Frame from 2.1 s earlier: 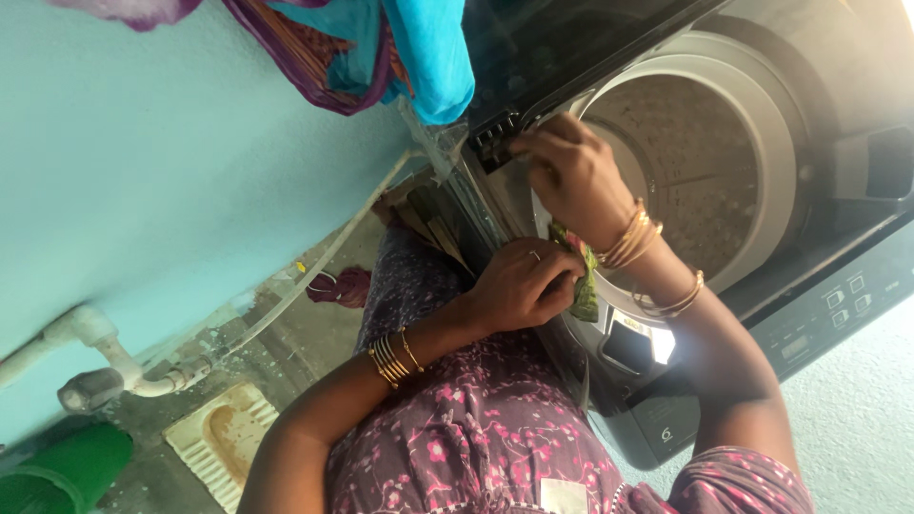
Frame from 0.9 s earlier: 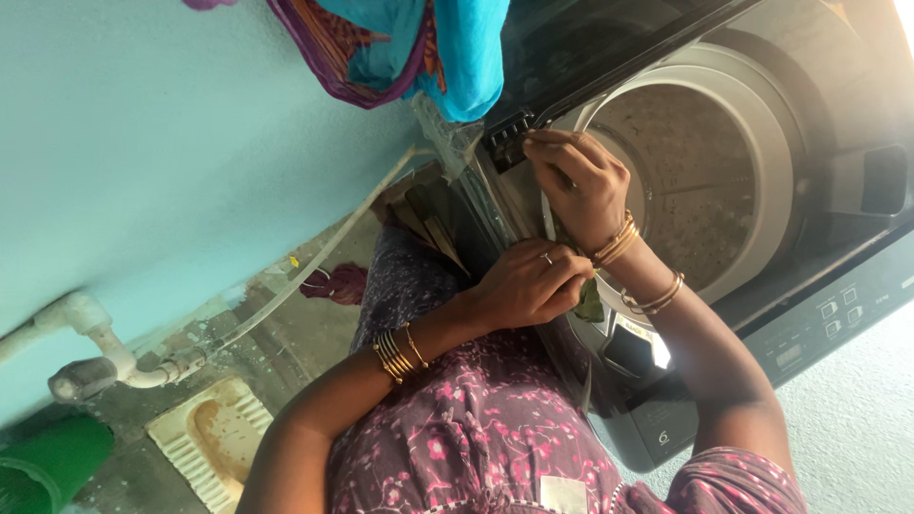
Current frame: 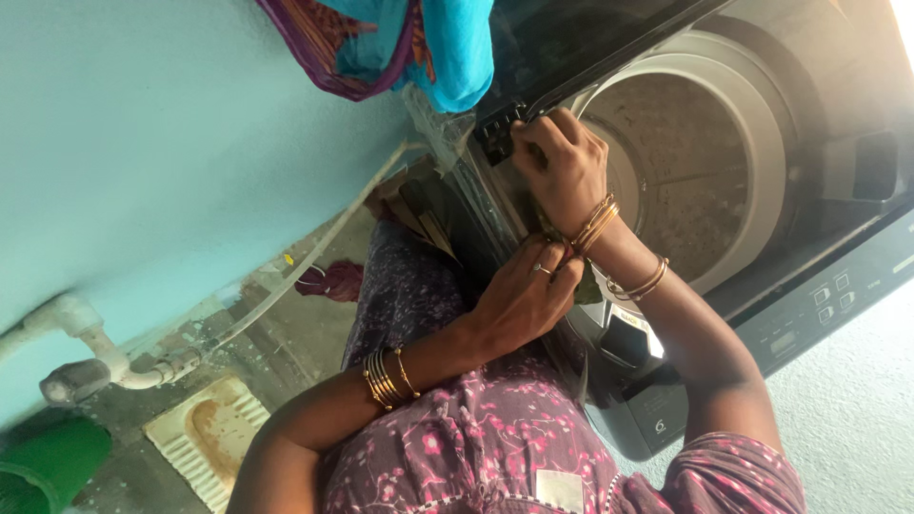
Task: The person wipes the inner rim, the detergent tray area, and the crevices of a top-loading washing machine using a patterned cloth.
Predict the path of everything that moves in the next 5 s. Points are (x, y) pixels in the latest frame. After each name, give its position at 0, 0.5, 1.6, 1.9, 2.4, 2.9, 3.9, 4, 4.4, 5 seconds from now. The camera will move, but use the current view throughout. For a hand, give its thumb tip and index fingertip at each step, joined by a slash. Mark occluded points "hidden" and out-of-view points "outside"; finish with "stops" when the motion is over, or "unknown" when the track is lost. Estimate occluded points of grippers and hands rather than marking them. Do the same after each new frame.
green and pink patterned cloth: (587, 283) (587, 286) (575, 236) (573, 240) (586, 281) (585, 285) (598, 213) (598, 207) (624, 207) (643, 208)
left hand: (571, 280)/(574, 258) (572, 277)/(576, 254) (572, 278)/(579, 258) (571, 277)/(580, 255) (571, 277)/(579, 257) (572, 277)/(575, 260) (580, 268)/(586, 255) (579, 246)/(588, 226) (580, 191)/(591, 161) (608, 210)/(605, 155)
right hand: (515, 137)/(526, 140) (522, 150)/(513, 134) (548, 150)/(542, 130) (527, 154)/(523, 138) (514, 155)/(512, 138) (509, 142)/(519, 147) (618, 125)/(615, 101) (629, 126)/(625, 97) (663, 236)/(653, 157) (674, 165)/(682, 148)

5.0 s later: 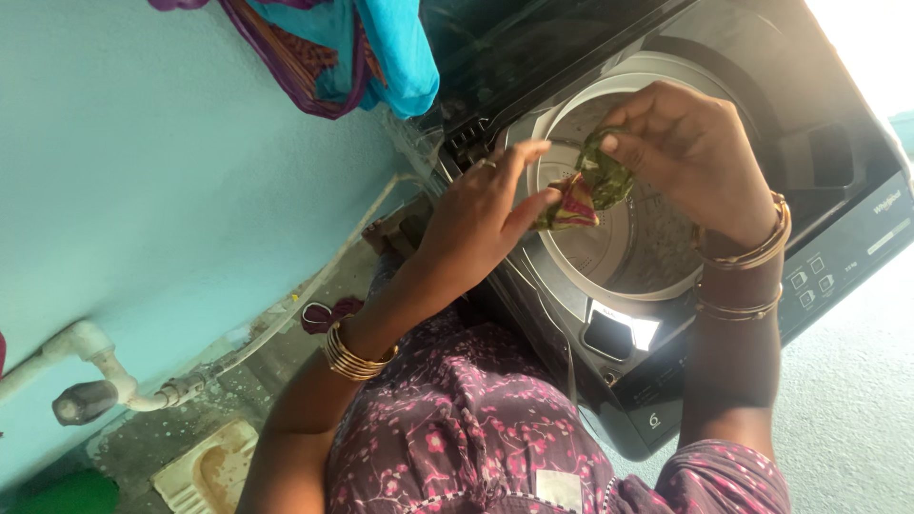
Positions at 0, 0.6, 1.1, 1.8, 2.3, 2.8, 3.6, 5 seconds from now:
green and pink patterned cloth: (587, 186) (533, 206) (558, 228) (572, 220) (508, 190) (528, 189) (604, 184) (589, 188)
left hand: (557, 190)/(546, 140) (551, 132)/(541, 124) (526, 157)/(532, 138) (556, 173)/(553, 143) (491, 132)/(486, 176) (474, 139)/(493, 182) (597, 208)/(599, 173) (582, 193)/(582, 174)
right hand: (608, 144)/(613, 129) (530, 188)/(545, 141) (552, 161)/(542, 153) (568, 147)/(562, 165) (510, 168)/(512, 146) (516, 161)/(517, 145) (493, 147)/(491, 133) (470, 156)/(467, 136)

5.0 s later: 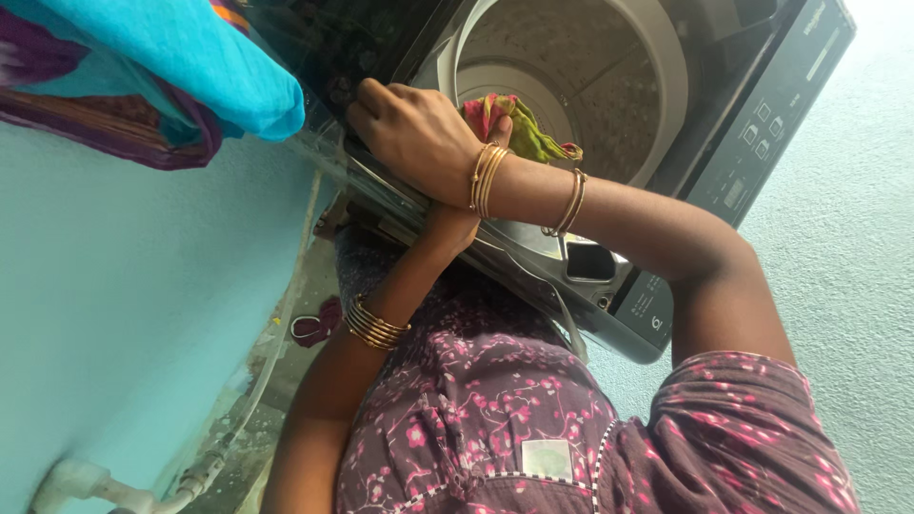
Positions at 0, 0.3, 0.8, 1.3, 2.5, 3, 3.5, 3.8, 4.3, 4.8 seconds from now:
green and pink patterned cloth: (517, 126) (520, 124) (516, 129) (521, 129) (543, 148) (480, 127) (422, 96) (519, 117) (538, 126) (518, 123)
left hand: (512, 132)/(505, 109) (504, 149)/(507, 126) (503, 130)/(498, 109) (506, 141)/(499, 123) (545, 180)/(536, 152) (563, 199)/(555, 145) (561, 174)/(557, 137) (549, 168)/(545, 146) stops
right hand: (378, 140)/(366, 120) (378, 127)/(374, 116) (368, 124)/(370, 113) (382, 128)/(380, 113) (422, 130)/(421, 109) (414, 99)/(405, 81) (373, 98)/(358, 84) (361, 115)/(355, 104) (380, 89)/(379, 82) (366, 124)/(361, 115)

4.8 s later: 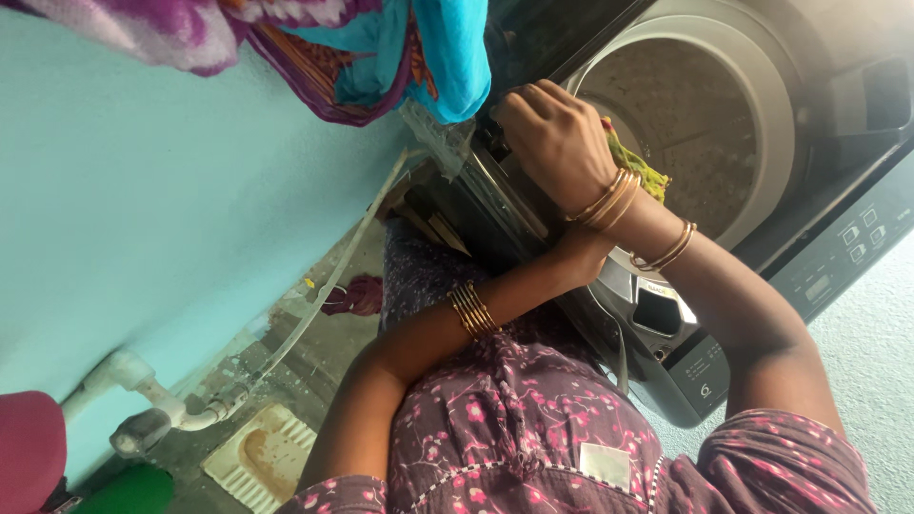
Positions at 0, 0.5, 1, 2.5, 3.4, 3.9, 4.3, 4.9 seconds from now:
green and pink patterned cloth: (633, 164) (658, 189) (653, 189) (636, 195) (583, 151) (592, 242) (562, 230) (568, 232)
left hand: (635, 216)/(633, 191) (645, 220)/(652, 207) (642, 217)/(652, 204) (633, 228)/(644, 202) (652, 251)/(659, 245) (610, 280)/(596, 240) (577, 265)/(575, 264) (581, 274)/(573, 273)
right hand: (506, 129)/(507, 120) (535, 104)/(544, 84) (514, 133)/(512, 121) (500, 135)/(495, 128) (549, 163)/(545, 149) (521, 149)/(523, 135) (504, 150)/(508, 143) (503, 145)/(505, 143)

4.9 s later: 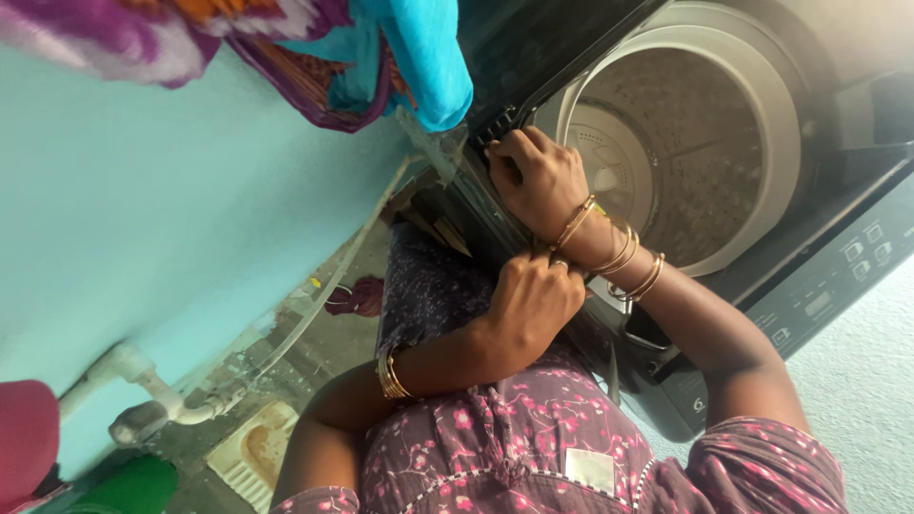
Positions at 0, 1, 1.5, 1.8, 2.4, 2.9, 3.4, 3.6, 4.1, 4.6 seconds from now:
green and pink patterned cloth: (557, 246) (559, 255) (555, 255) (548, 224) (577, 223) (550, 233) stops
left hand: (571, 287)/(563, 286) (557, 286)/(560, 271) (562, 293)/(560, 273) (574, 304)/(563, 258) (572, 304)/(562, 258) (573, 302)/(570, 246) (570, 300)/(565, 249) (569, 300)/(562, 253) (565, 302)/(563, 251) (561, 302)/(565, 244)
right hand: (494, 158)/(495, 155) (502, 174)/(487, 146) (519, 187)/(492, 143) (533, 169)/(526, 155) (549, 157)/(544, 141) (510, 161)/(512, 141) (513, 152)/(514, 141) (506, 162)/(506, 151) (504, 157)/(508, 148) (507, 149)/(512, 144)

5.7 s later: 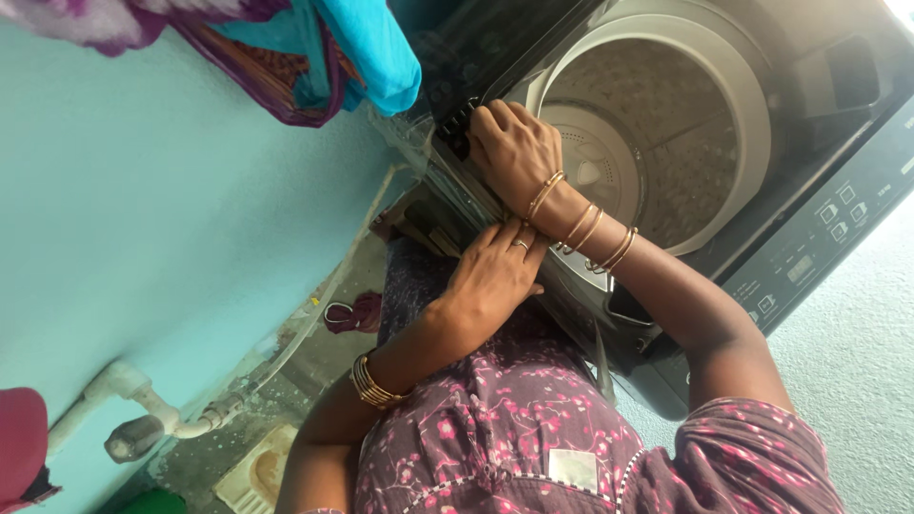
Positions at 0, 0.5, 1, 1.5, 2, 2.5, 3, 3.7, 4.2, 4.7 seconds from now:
green and pink patterned cloth: (517, 218) (542, 197) (580, 177) (590, 186) (625, 131) (675, 181) (661, 163) (645, 236) (601, 190) (539, 190)
left hand: (538, 287)/(542, 226) (539, 288)/(540, 232) (560, 240)/(549, 224) (587, 168)/(577, 144) (576, 108)/(565, 66) (665, 161)/(664, 128) (670, 144)/(660, 134) (615, 175)/(646, 144) (562, 152)/(555, 182) (473, 181)/(485, 231)
right hand: (473, 138)/(482, 131) (535, 134)/(546, 126) (628, 83)/(623, 50) (669, 112)/(646, 105) (713, 148)/(720, 123) (727, 137)/(728, 135) (678, 189)/(755, 79) (649, 166)/(625, 181) (572, 203)/(574, 178) (510, 179)/(511, 161)

